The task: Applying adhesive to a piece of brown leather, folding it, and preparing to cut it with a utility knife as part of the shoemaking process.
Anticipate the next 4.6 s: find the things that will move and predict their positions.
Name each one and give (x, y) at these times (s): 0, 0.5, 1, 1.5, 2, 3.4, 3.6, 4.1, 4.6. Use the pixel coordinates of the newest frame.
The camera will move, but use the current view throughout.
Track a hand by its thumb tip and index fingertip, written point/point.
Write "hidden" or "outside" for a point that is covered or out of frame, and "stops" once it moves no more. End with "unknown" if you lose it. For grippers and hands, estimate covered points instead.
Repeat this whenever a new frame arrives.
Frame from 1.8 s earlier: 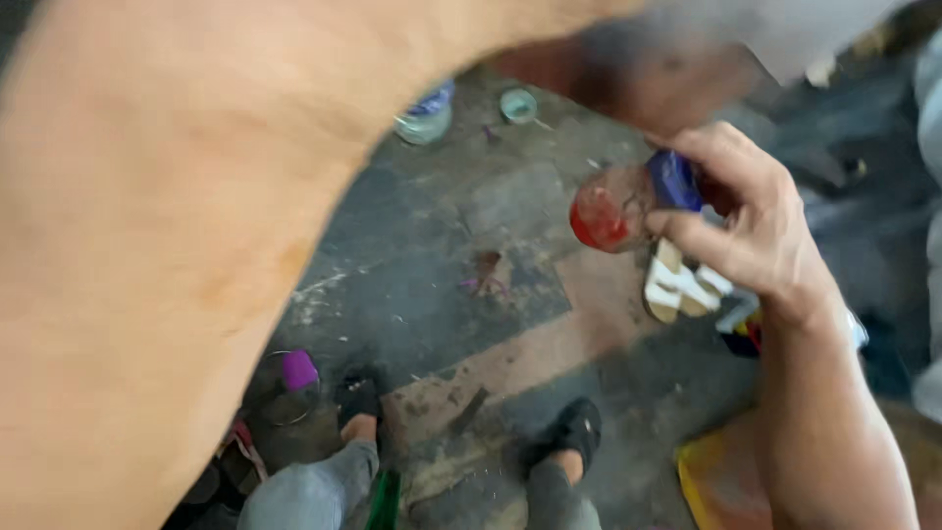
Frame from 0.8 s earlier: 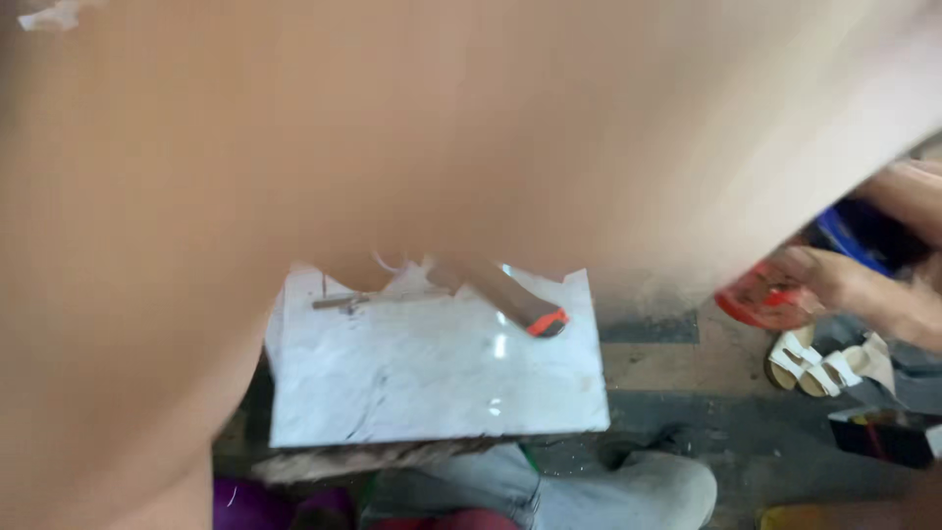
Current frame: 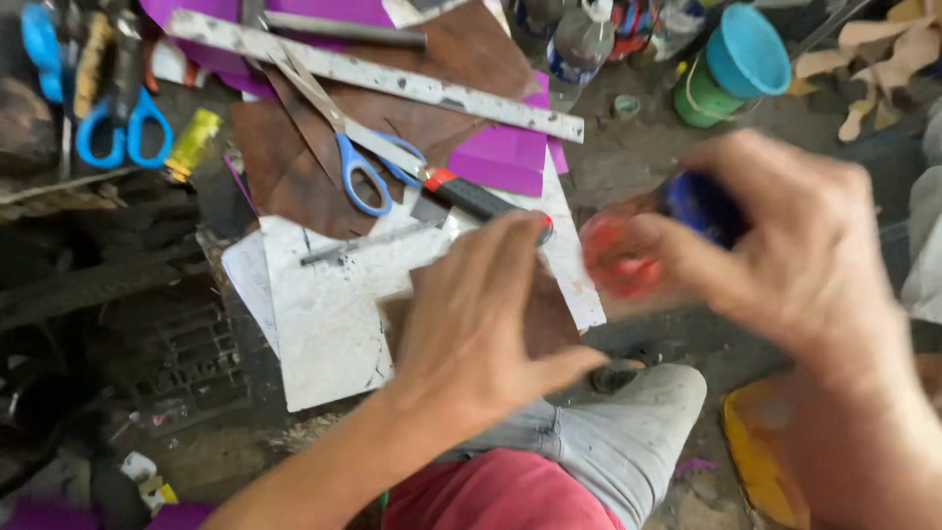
glass jar of red adhesive: (630, 247) (529, 326) (401, 276) (483, 241) (485, 232) (465, 228) stops
blue jar lid: (706, 211) (831, 27) (485, 150) stops
notched brown leather piece: (493, 321) (493, 321) (493, 321) (506, 336) (516, 335) (499, 430) (554, 317) (542, 318) (538, 308)
left hand: (607, 361)/(543, 218) (539, 400)/(547, 267) (438, 325)/(392, 234) (515, 291)/(477, 200) (511, 288)/(455, 181) (460, 419)/(465, 385) (505, 301)/(539, 253) (511, 308)/(516, 282) (497, 307)/(515, 287)
right hand: (626, 226)/(687, 197) outside (523, 226)/(565, 228) (546, 344)/(586, 274) (630, 345)/(642, 344) (508, 270)/(518, 155) (661, 180)/(662, 137) (516, 222)/(456, 216) (545, 182)/(477, 191)

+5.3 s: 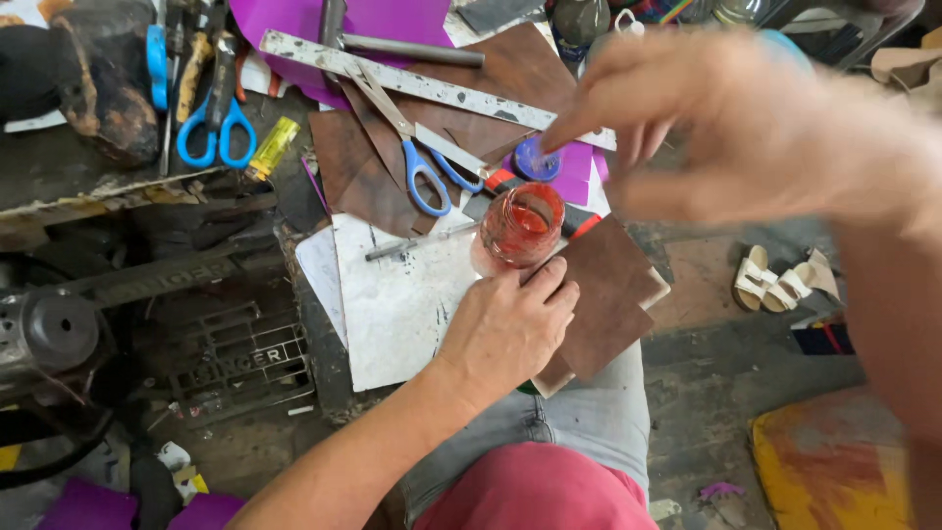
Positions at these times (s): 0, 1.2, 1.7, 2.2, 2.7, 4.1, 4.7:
notched brown leather piece: (589, 306) (596, 294) (593, 293) (594, 290) (590, 287) (584, 289) (583, 289)
left hand: (566, 298)/(562, 297) (529, 303)/(572, 278) (530, 304)/(569, 276) (541, 305)/(571, 282) (542, 303)/(569, 281) (541, 301)/(566, 283) (539, 298)/(560, 286)
right hand: (626, 182)/(550, 165) (655, 362)/(634, 309) (661, 346)/(639, 309) (657, 350)/(641, 305) (650, 337)/(629, 291) (637, 351)/(610, 307) (630, 363)/(606, 312)

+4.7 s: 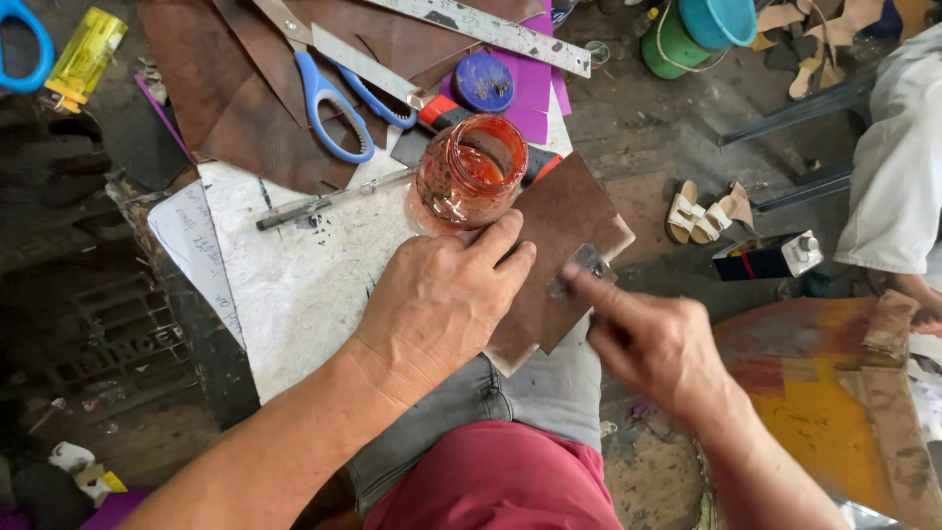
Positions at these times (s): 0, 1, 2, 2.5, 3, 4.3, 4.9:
notched brown leather piece: (551, 256) (552, 256) (554, 260) (557, 259) (557, 257) (562, 237) (560, 240)
left hand: (494, 267)/(519, 251) (497, 264)/(525, 247) (494, 265)/(517, 256) (498, 260)/(517, 259) (503, 266)/(528, 242) (498, 258)/(527, 230) (492, 258)/(528, 229)
right hand: (595, 330)/(570, 276) (628, 367)/(599, 297) (578, 344)/(543, 304) (592, 318)/(560, 281) (583, 349)/(541, 325) (557, 349)/(537, 305) (604, 310)/(587, 265)

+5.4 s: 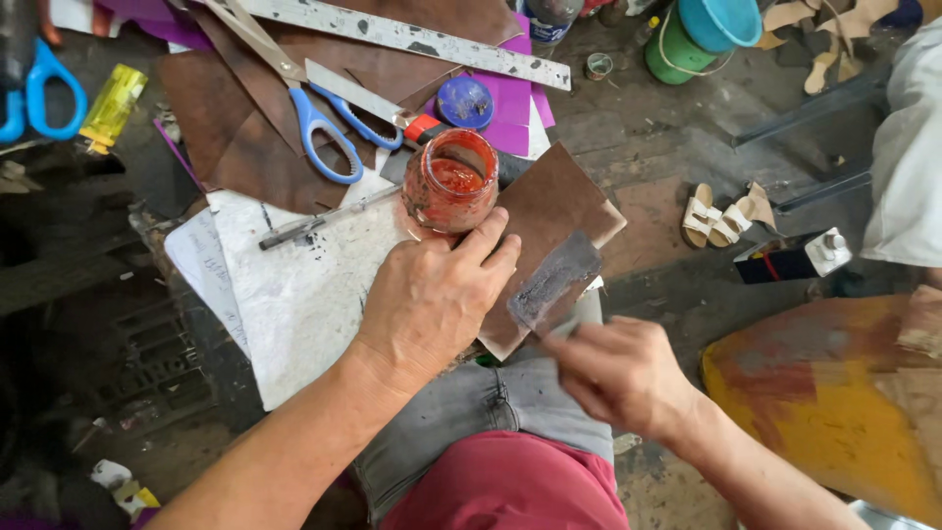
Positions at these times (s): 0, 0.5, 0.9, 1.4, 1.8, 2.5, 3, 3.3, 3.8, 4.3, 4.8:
notched brown leather piece: (543, 246) (544, 250) (543, 249) (533, 266) (530, 253) (527, 269) (528, 260) (535, 254) stops
left hand: (479, 266)/(510, 242) (476, 267)/(508, 241) (475, 266)/(508, 242) (475, 271)/(509, 243) (470, 272)/(501, 247) (468, 262)/(488, 263) (469, 260)/(494, 257) (474, 261)/(492, 257) (492, 273)/(512, 251) stops
right hand: (561, 361)/(539, 342) (596, 299)/(572, 254) (598, 290)/(589, 257) (533, 196)/(454, 169) (535, 144)/(458, 150) (499, 203)/(476, 182) (517, 200)/(472, 181) (629, 272)/(605, 247) (603, 302)/(577, 259) (596, 310)/(568, 257) (610, 320)/(598, 267)

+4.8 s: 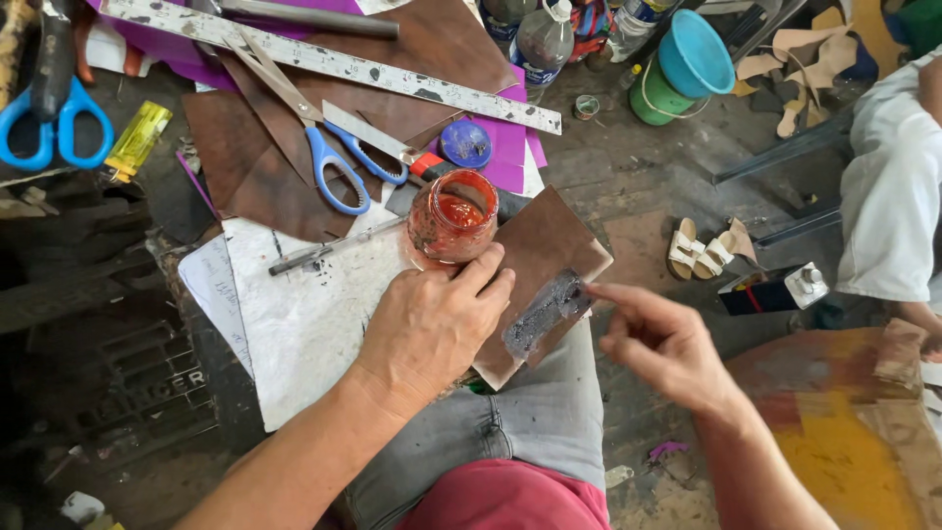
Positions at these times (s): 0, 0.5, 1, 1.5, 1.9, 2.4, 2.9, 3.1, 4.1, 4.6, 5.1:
notched brown leather piece: (536, 281) (535, 282) (533, 282) (534, 282) (534, 282) (534, 281) (524, 310) (511, 324) (436, 382) (438, 371) (438, 363)
left hand: (487, 297)/(507, 278) (491, 297)/(509, 277) (486, 299)/(507, 278) (487, 297)/(507, 276) (485, 293)/(502, 275) (478, 289)/(500, 278) (481, 337)/(496, 314) (469, 360)/(477, 300) (383, 326)/(402, 351) (407, 327)/(412, 328) (415, 336)/(420, 326)
right hand: (601, 344)/(589, 294) (575, 354)/(563, 297) (572, 348)/(555, 300) (567, 371)/(542, 320) (563, 358)/(533, 322) (574, 374)/(540, 342) (599, 285)/(630, 193) (603, 298)/(633, 190) (516, 207)/(447, 189) (574, 324)/(543, 292) (509, 408)/(485, 331)

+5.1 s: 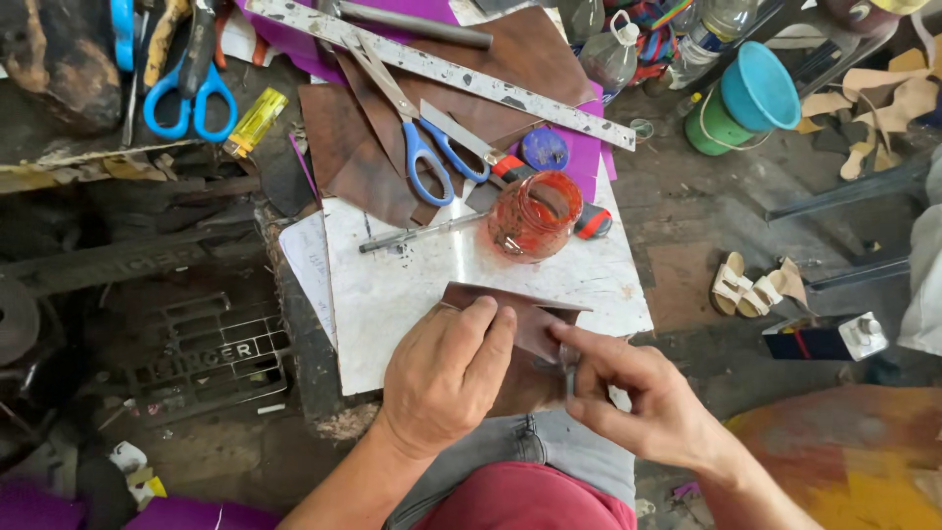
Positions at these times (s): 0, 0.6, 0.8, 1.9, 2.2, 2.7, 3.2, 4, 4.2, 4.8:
left hand: (499, 320)/(505, 311) (497, 325)/(506, 309) (498, 326)/(507, 309) (517, 338)/(505, 309) (520, 339)/(505, 308) (522, 336)/(504, 308) (518, 341)/(509, 312) (506, 332)/(513, 317) (508, 327)/(513, 315) (507, 316)/(500, 305)
right hand: (570, 405)/(556, 327) (557, 373)/(540, 309) (557, 375)/(541, 312) (567, 391)/(549, 365) (555, 390)/(542, 334) (577, 378)/(576, 344) (563, 370)/(567, 319) (544, 377)/(547, 316) (544, 380)/(542, 336) (611, 392)/(656, 376)

